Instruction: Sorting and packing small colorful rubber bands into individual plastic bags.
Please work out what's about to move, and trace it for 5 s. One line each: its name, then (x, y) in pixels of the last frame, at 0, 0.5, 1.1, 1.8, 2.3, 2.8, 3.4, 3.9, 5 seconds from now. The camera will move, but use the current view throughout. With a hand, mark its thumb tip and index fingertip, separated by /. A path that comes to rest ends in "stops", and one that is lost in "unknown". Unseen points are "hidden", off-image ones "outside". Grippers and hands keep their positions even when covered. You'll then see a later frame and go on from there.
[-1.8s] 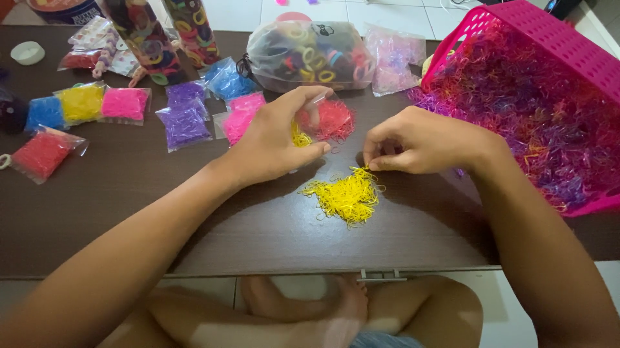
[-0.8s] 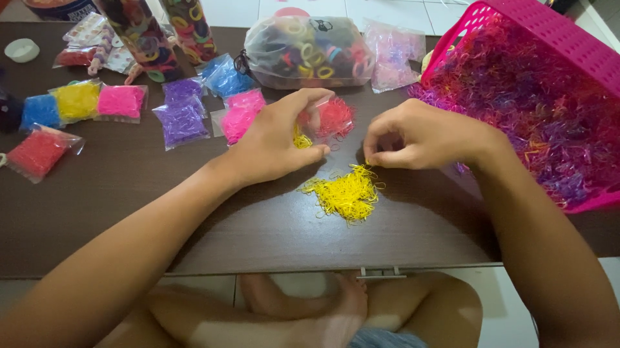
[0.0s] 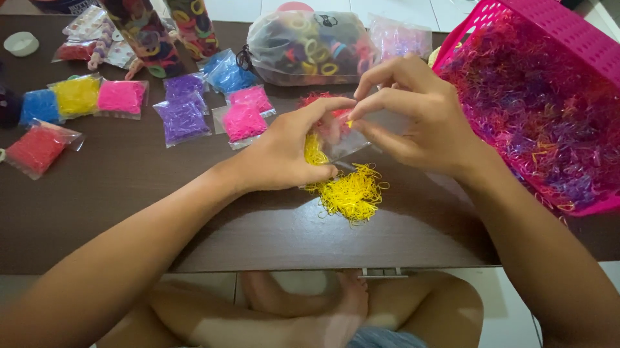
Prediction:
small clear plastic bag of yellow rubber bands: (332, 141) (333, 143) (332, 145) (332, 151) (331, 155) (333, 146) stops
left hand: (328, 172)/(350, 104) (324, 175)/(354, 108) (331, 170)/(351, 109) (333, 163)/(358, 120) (331, 164)/(356, 122) (322, 160)/(351, 110) (327, 165)/(344, 128) (327, 164)/(349, 129) (326, 164)/(344, 119)
right hand: (358, 124)/(353, 117) (357, 122)/(354, 121) (346, 170)/(331, 143) (345, 150)/(343, 154) (338, 152)/(333, 153) (354, 142)/(329, 135) (356, 152)/(327, 142) (351, 151)/(334, 146) (346, 155)/(327, 142)

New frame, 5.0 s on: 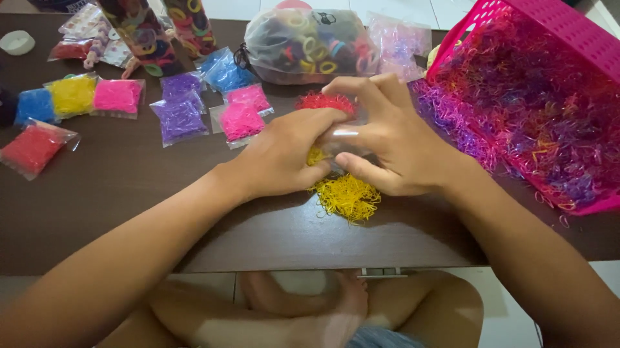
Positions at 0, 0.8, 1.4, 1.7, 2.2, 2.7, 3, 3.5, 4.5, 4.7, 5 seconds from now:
small clear plastic bag of yellow rubber bands: (333, 147) (332, 142) (327, 144) (327, 137) (325, 135) (328, 122) (300, 94) (295, 92) (333, 135) (338, 145) (340, 146)
pinch of yellow rubber bands: hidden hidden hidden hidden hidden hidden hidden hidden (378, 123) (370, 133) (369, 128)
left hand: (325, 164)/(343, 119) (323, 164)/(341, 123) (320, 157)/(341, 116) (324, 156)/(344, 106) (321, 154)/(342, 105) (323, 146)/(338, 92) (312, 117)/(314, 60) (312, 116)/(312, 60) (323, 157)/(346, 103) (327, 162)/(350, 108) (334, 170)/(353, 113)
right hand: (346, 156)/(326, 142) (335, 162)/(328, 162) (343, 137)/(329, 140) (349, 128)/(339, 132) (349, 151)/(335, 146) (379, 107)/(356, 100) (374, 133)/(348, 112) (381, 167)/(362, 157) (385, 132)/(382, 127) (379, 139)/(375, 135) (380, 134)/(373, 130)

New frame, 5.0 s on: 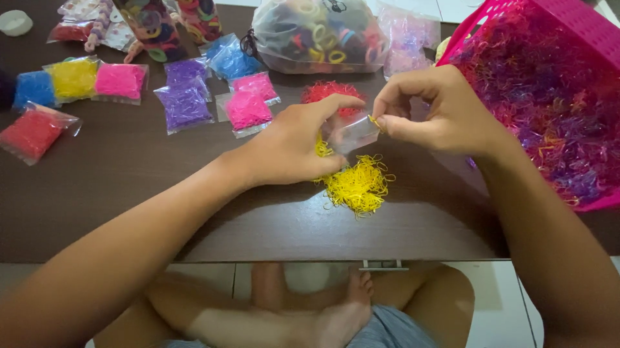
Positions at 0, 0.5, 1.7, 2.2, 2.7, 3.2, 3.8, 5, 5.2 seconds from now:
small clear plastic bag of yellow rubber bands: (344, 138) (347, 136) (361, 108) (359, 104) (355, 104) (353, 119) (356, 102) stops
left hand: (337, 163)/(358, 105) (337, 161)/(356, 101) (342, 121)/(349, 83) (340, 128)/(345, 89) (343, 124)/(346, 94) (344, 129)/(354, 107) (342, 124)/(349, 93) stops
right hand: (384, 127)/(378, 123) (371, 119)/(370, 112) (392, 120)/(351, 98) (377, 134)/(351, 100) (376, 121)/(350, 107) (376, 129)/(336, 116) (376, 109)/(359, 92) (367, 119)/(352, 108) (373, 108)/(363, 107)

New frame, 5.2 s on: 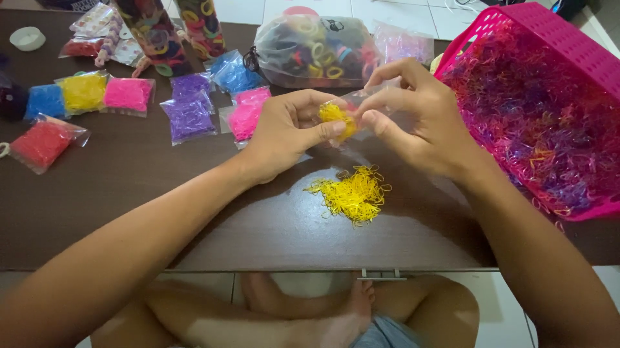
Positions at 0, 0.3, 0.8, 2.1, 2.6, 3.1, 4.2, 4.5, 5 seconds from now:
small clear plastic bag of yellow rubber bands: (352, 115) (351, 117) (351, 116) (354, 117) (348, 120) (347, 119) (343, 126) (352, 124) (354, 110)
right hand: (369, 119)/(359, 118) (363, 124)/(354, 125) (363, 121)/(354, 116) (370, 114)/(356, 117) (363, 122)/(353, 131) (368, 120)/(352, 130) (357, 138)/(335, 123) (369, 118)/(348, 115) (366, 117)/(350, 118)

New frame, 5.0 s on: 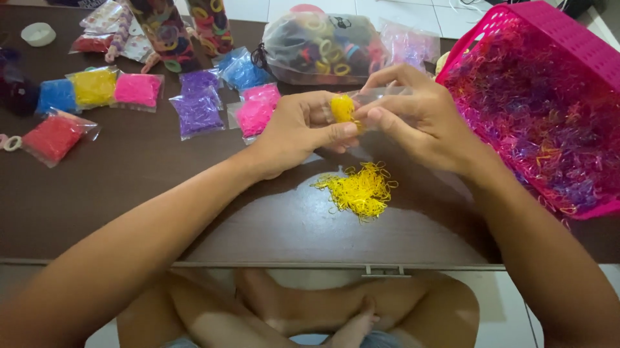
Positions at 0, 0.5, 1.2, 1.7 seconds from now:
right hand: (373, 115)/(356, 116) (376, 118)/(367, 127) (373, 120)/(363, 136) (401, 98)/(376, 118)

